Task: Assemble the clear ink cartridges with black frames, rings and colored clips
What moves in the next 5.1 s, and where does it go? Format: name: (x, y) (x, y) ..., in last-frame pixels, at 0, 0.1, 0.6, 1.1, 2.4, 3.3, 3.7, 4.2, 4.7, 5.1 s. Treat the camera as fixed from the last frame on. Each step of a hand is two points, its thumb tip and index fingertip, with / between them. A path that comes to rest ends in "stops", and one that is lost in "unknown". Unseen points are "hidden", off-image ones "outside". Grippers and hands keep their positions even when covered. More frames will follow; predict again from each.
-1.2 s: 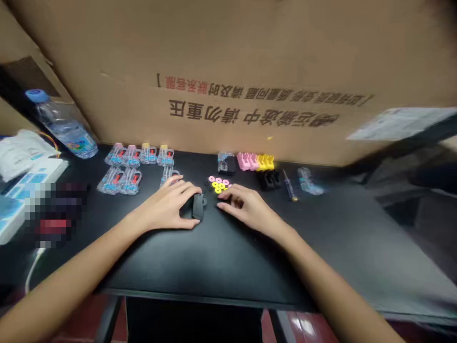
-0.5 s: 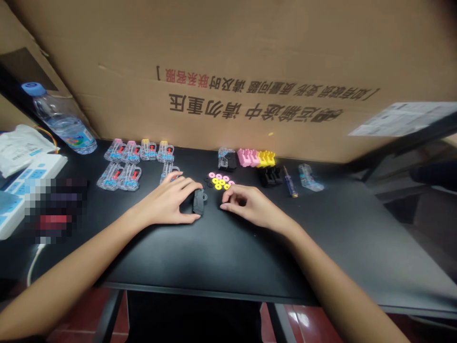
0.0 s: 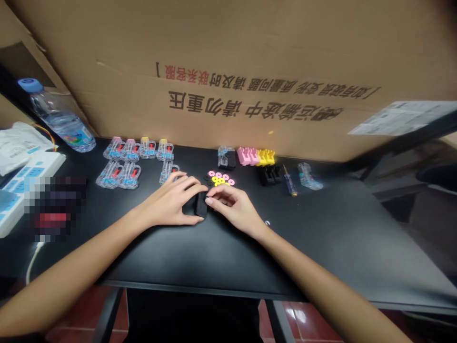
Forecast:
black plastic frame: (201, 204) (201, 204) (202, 203) (203, 196) (196, 195) (199, 198) (200, 198) (202, 199) (204, 197) (214, 199)
left hand: (202, 217)/(209, 193) (202, 217)/(209, 193) (202, 216)/(207, 191) (203, 208)/(208, 182) (199, 209)/(200, 183) (202, 211)/(207, 186) (202, 211)/(206, 186) (202, 213)/(207, 185) stops
right hand: (206, 200)/(208, 198) (206, 199)/(208, 196) (211, 194)/(207, 194) (206, 204)/(206, 197) (211, 201)/(204, 200) (205, 201)/(205, 200) (205, 203)/(206, 201) (204, 202)/(209, 196) (216, 197)/(207, 187) (211, 204)/(204, 196)

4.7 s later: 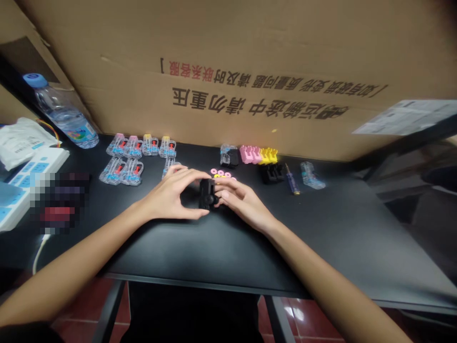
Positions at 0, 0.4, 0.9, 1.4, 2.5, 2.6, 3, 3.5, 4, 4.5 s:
black plastic frame: (206, 194) (216, 196) (220, 191) (220, 189) (219, 191) (219, 190) (220, 190) (219, 192) stops
clear ink cartridge: (171, 167) (171, 167) (180, 181) (187, 190) (197, 190) (198, 189) (200, 189) (201, 187) stops
left hand: (205, 211)/(211, 180) (203, 214)/(212, 182) (186, 183)/(189, 167) (195, 196)/(194, 174) (198, 201)/(205, 179) (200, 200)/(202, 186) (203, 201)/(201, 192) (206, 202)/(201, 188) (205, 202)/(200, 191) (204, 199)/(198, 186)
right hand: (218, 194)/(210, 184) (213, 201)/(206, 193) (212, 198)/(209, 185) (211, 197)/(209, 181) (211, 199)/(211, 186) (212, 197)/(212, 186) (212, 196)/(210, 186) (210, 196)/(209, 186) (210, 197)/(209, 185) (211, 198)/(212, 194)

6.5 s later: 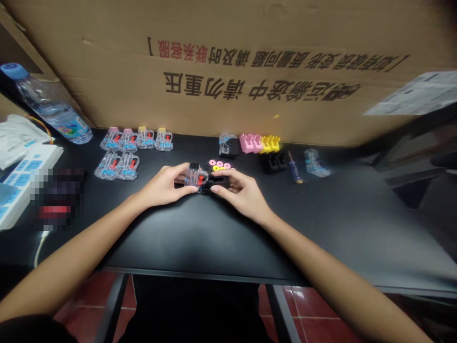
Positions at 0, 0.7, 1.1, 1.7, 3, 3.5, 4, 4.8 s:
black plastic frame: (218, 183) (217, 184) (216, 184) (217, 184) (216, 185) (212, 195) (214, 171) (189, 164)
clear ink cartridge: (196, 177) (197, 175) (197, 176) (198, 177) (199, 180) (200, 201) (202, 160) (182, 157)
left hand: (200, 190)/(200, 174) (200, 189)/(198, 175) (201, 190)/(195, 178) (202, 191)/(199, 179) (200, 191)/(205, 174) (196, 190)/(214, 177) (197, 173)/(188, 182) (185, 168)/(173, 179)
right hand: (210, 188)/(211, 176) (210, 189)/(211, 178) (209, 188)/(210, 177) (208, 189)/(210, 178) (208, 192)/(209, 173) (210, 185)/(207, 174) (217, 180)/(222, 184) (208, 189)/(205, 162)

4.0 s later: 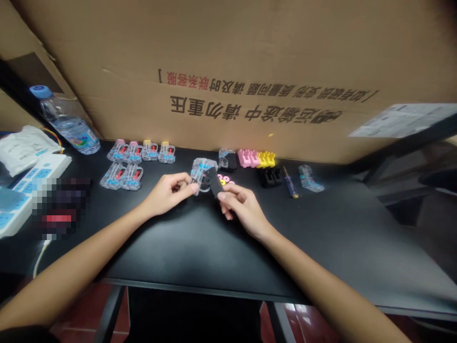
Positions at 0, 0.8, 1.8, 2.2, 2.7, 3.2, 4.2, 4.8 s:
black plastic frame: (214, 184) (191, 177) (193, 181) (209, 165) (213, 160) stops
clear ink cartridge: (203, 173) (184, 169) (189, 170) (203, 162) (207, 157) stops
clear ink cartridge: (132, 177) (132, 177) (132, 177) (132, 177) hidden hidden hidden (156, 184)
clear ink cartridge: (114, 176) (114, 176) (114, 176) (114, 176) (114, 176) (118, 179) (131, 178) (134, 177)
left hand: (198, 186)/(189, 194) (187, 180)/(175, 190) (190, 190)/(196, 176) (180, 183)/(186, 167) (172, 181)/(163, 152) (173, 182)/(153, 159) (182, 185)/(173, 160) (160, 177)/(156, 178)
right hand: (217, 193)/(221, 197) (208, 201)/(205, 175) (202, 206)/(196, 182) (202, 191)/(201, 170) (220, 178)/(218, 163) (262, 175)/(267, 176) (251, 171)/(254, 170) (254, 170)/(255, 175)

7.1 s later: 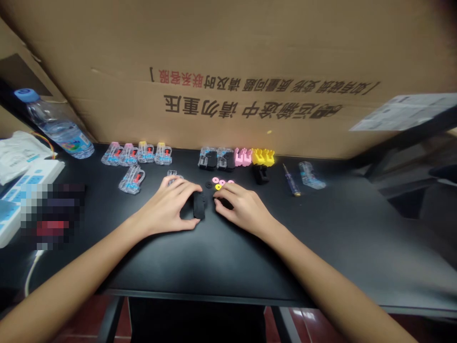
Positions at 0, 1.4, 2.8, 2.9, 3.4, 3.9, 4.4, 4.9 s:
black plastic frame: (199, 205) (199, 204) (199, 208) (200, 208) (204, 202) (207, 202) (211, 201) (212, 199)
left hand: (196, 218)/(203, 193) (195, 217)/(204, 194) (193, 215)/(208, 197) (195, 214)/(209, 198) (201, 205)/(206, 197) (195, 200)/(200, 196) (199, 205)/(196, 197) (177, 185)/(179, 169)
right hand: (218, 199)/(213, 199) (209, 203)/(204, 197) (207, 202)/(205, 196) (205, 205)/(202, 200) (208, 201)/(205, 202) (208, 212)/(199, 190) (207, 208)/(204, 196) (209, 207)/(208, 194)

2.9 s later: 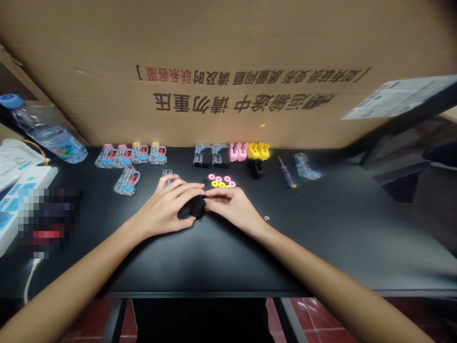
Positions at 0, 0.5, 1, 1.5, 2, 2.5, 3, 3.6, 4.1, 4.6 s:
black plastic frame: (196, 206) (200, 200) (203, 200) (206, 199) (207, 196) (210, 199) (210, 197) (208, 196) (207, 196) (204, 205)
clear ink cartridge: (169, 177) (169, 177) (169, 177) (169, 177) (170, 186) (174, 188) (188, 192) (190, 191) (190, 192) (196, 203)
left hand: (191, 213)/(205, 195) (197, 203)/(201, 195) (191, 198)/(195, 194) (195, 203)/(192, 195) (173, 184)/(173, 168) (183, 203)/(184, 174) (188, 202)/(194, 170) (194, 203)/(193, 170) (193, 205)/(196, 170) (193, 196)/(203, 187)
right hand: (201, 203)/(198, 197) (204, 198)/(200, 200) (204, 209)/(194, 188) (203, 205)/(200, 194) (205, 204)/(204, 192) (204, 202)/(209, 192) (204, 202)/(209, 193) (200, 199)/(201, 190) (199, 200)/(199, 191) (199, 201)/(201, 201)

